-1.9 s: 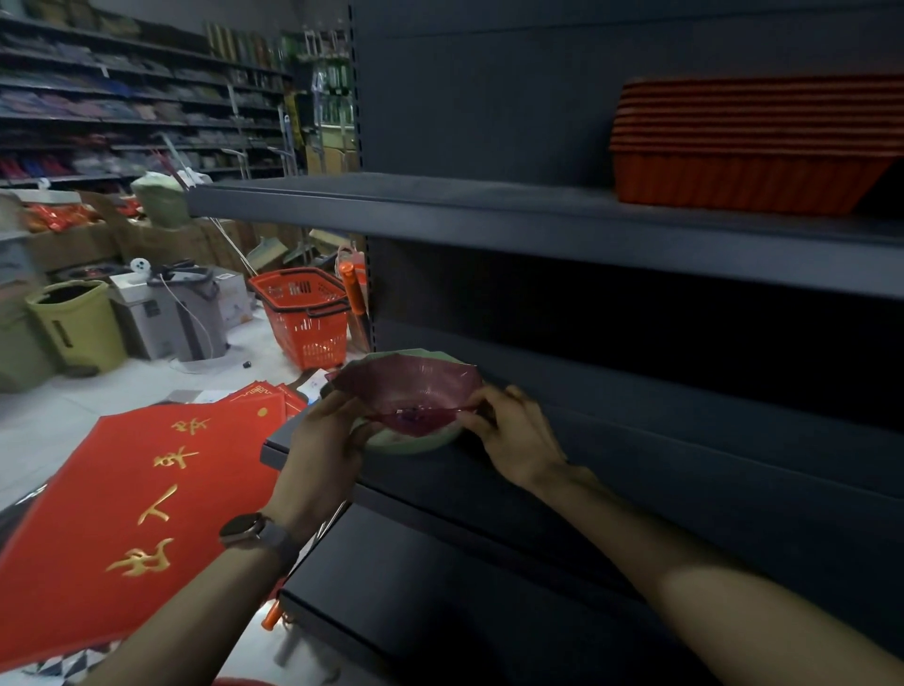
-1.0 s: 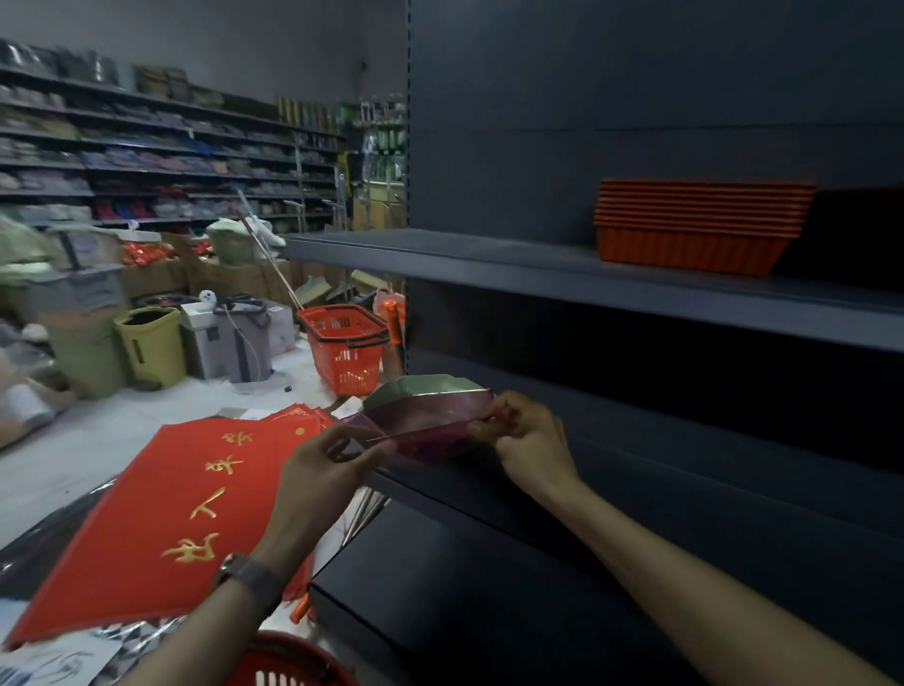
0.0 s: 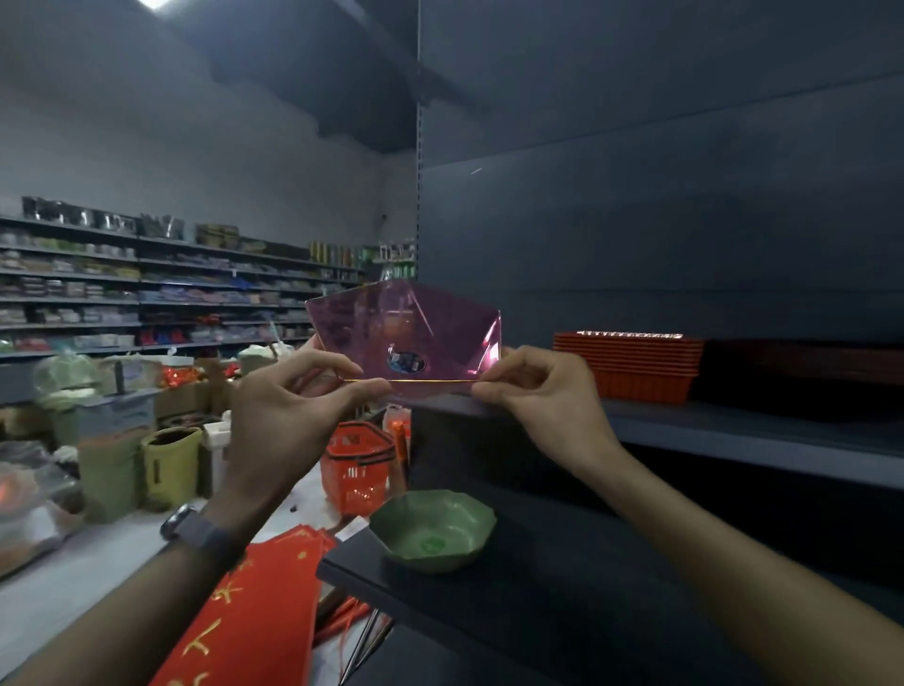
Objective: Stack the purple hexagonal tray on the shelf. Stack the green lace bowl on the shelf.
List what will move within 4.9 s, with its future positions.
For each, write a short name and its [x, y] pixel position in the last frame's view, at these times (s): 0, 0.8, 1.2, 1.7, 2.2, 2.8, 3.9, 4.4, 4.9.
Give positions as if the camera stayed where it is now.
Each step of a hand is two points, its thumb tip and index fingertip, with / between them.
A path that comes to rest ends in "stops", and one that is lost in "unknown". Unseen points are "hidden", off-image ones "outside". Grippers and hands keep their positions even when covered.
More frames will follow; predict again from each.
translucent purple hexagonal tray: [405, 337] [724, 250] [828, 293] [824, 347] [823, 353] [837, 349] [792, 363] hidden hidden
left hand: [384, 388]/[363, 379] [668, 291]/[670, 283] [768, 291]/[761, 288] [766, 330]/[760, 325] [761, 341]/[764, 341] [769, 356]/[769, 336] [500, 543]/[507, 526] [405, 570]/[413, 548] [420, 562]/[408, 545]
right hand: [472, 388]/[485, 384] [802, 286]/[819, 286] outside outside outside outside [568, 541]/[564, 522] [491, 580]/[493, 550] [469, 561]/[472, 528]

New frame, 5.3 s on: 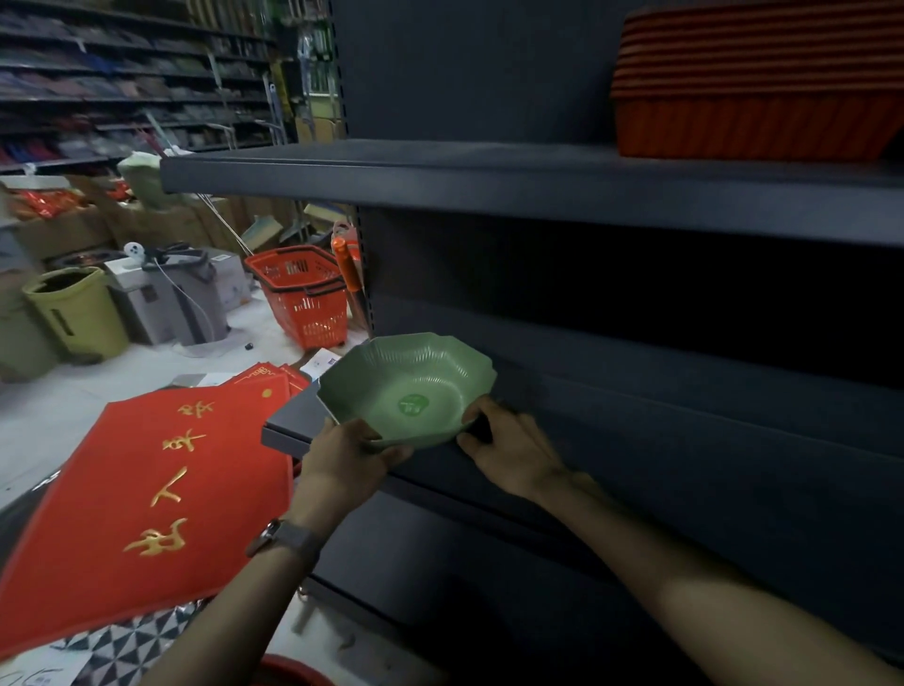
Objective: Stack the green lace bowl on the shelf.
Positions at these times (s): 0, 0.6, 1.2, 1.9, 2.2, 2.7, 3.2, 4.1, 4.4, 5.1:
green ribbed octagonal bowl: [407, 389] [414, 407] [412, 439] [259, 486] [105, 366] hidden hidden hidden hidden hidden
left hand: [407, 447]/[395, 438] [350, 447]/[355, 439] [349, 496]/[344, 452] [151, 587]/[136, 467] outside [449, 206]/outside unknown
right hand: [460, 435]/[465, 424] [477, 416]/[485, 402] [494, 472]/[496, 434] [465, 496]/[458, 402] [445, 422]/[445, 294] outside unknown

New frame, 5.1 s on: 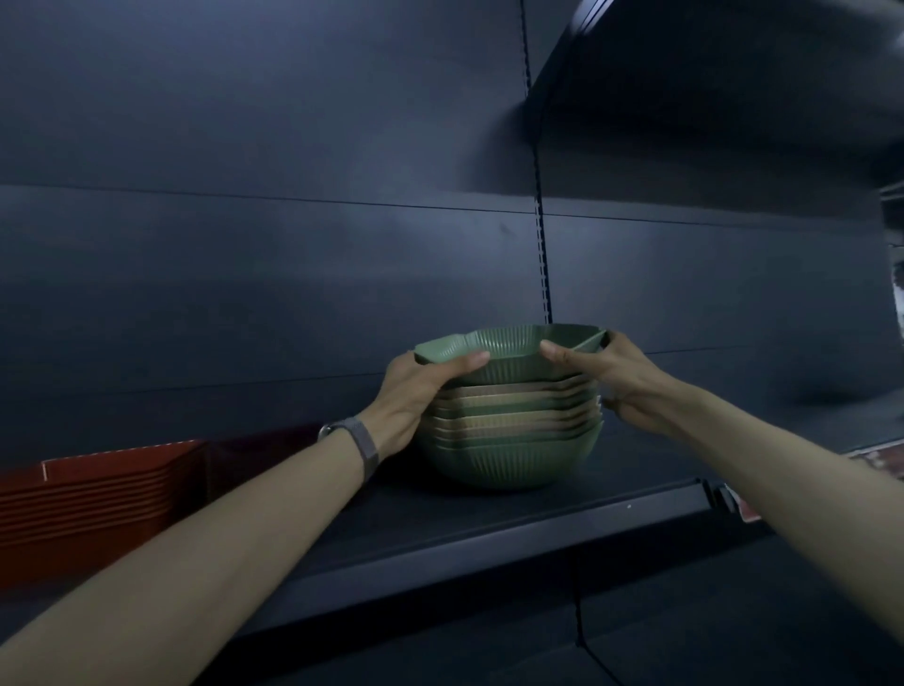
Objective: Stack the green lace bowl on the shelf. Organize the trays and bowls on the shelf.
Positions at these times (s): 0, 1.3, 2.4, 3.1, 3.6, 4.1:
green ribbed octagonal bowl: [510, 354] [504, 375] stops
stack of dark purple trays: [261, 460] [261, 460] [261, 460] [261, 460] [299, 478] [294, 485]
left hand: [484, 364]/[470, 359] [517, 420]/[472, 385] [489, 443]/[433, 418] [244, 491]/[238, 473] [267, 511]/[255, 469] [243, 522]/[253, 480]
right hand: [532, 350]/[540, 354] [531, 405]/[572, 364] [535, 428]/[550, 409] [339, 493]/[371, 456] [322, 491]/[335, 467] [344, 464]/[350, 457]

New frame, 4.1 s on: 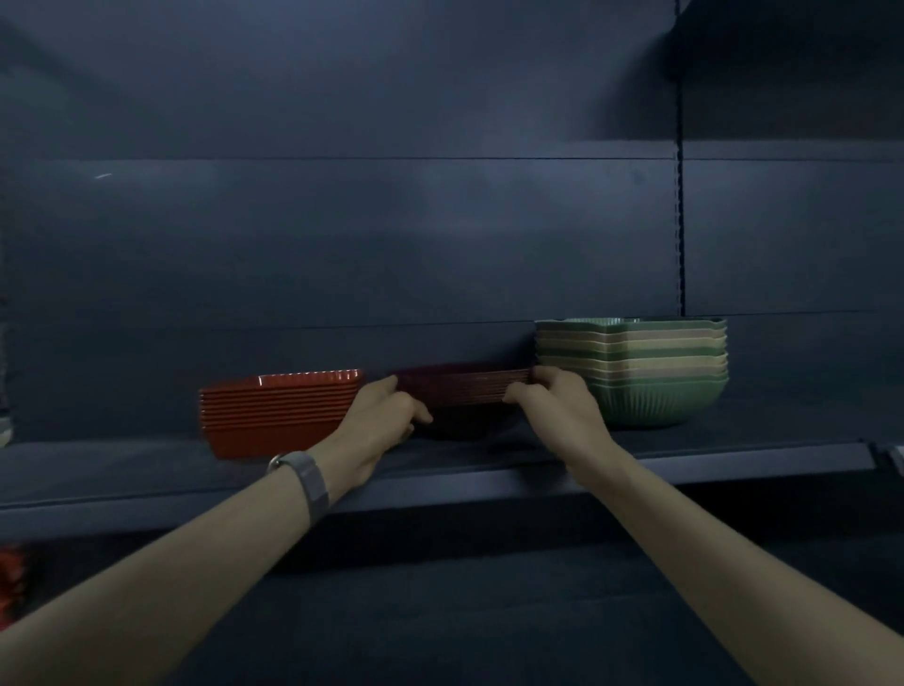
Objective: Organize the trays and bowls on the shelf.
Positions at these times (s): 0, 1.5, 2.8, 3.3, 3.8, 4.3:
stack of dark purple trays: [465, 400] [444, 398] [461, 398] stops
stack of red rectangular trays: [275, 414] [296, 413] [316, 408] [323, 406] [297, 412] [297, 412]
left hand: [427, 425]/[432, 394] [233, 402]/[243, 397] [323, 405]/[227, 368] [359, 390]/[264, 342] [435, 393]/[400, 362] [421, 393]/[394, 374]
right hand: [505, 387]/[509, 382] [284, 417]/[308, 412] [474, 398]/[528, 385] [546, 372]/[576, 358] [626, 379]/[733, 349] [640, 394]/[714, 371]

